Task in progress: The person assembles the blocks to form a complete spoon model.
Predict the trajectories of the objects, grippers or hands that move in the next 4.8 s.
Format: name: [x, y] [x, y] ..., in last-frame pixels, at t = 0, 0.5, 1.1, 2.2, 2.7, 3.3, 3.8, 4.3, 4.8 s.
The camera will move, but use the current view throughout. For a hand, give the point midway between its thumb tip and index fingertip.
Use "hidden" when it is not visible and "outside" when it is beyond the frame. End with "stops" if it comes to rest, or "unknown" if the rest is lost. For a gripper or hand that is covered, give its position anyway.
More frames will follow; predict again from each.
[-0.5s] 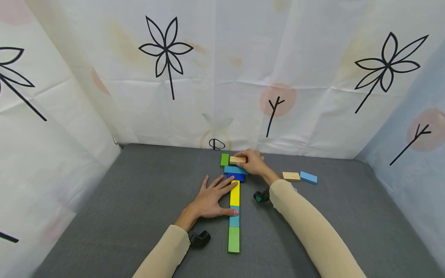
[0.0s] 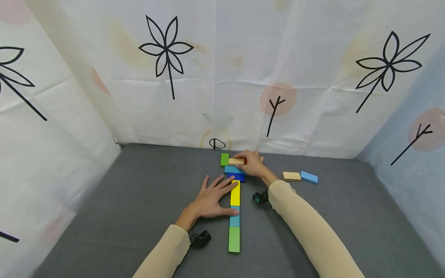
natural wood block: [292, 176] [292, 176] hidden [281, 170] [247, 157] [236, 156] stops
right hand: [234, 162] [236, 161] [267, 168] [279, 170] [245, 157] [234, 155] [233, 156] [246, 157] [289, 167]

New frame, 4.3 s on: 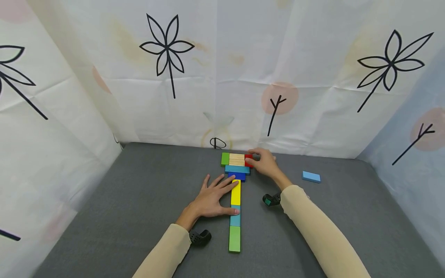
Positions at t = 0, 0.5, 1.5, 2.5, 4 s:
light blue block: [311, 177] [306, 174] [295, 169] [244, 153] hidden
right hand: [247, 156] [290, 167] [296, 171] [244, 153] unknown

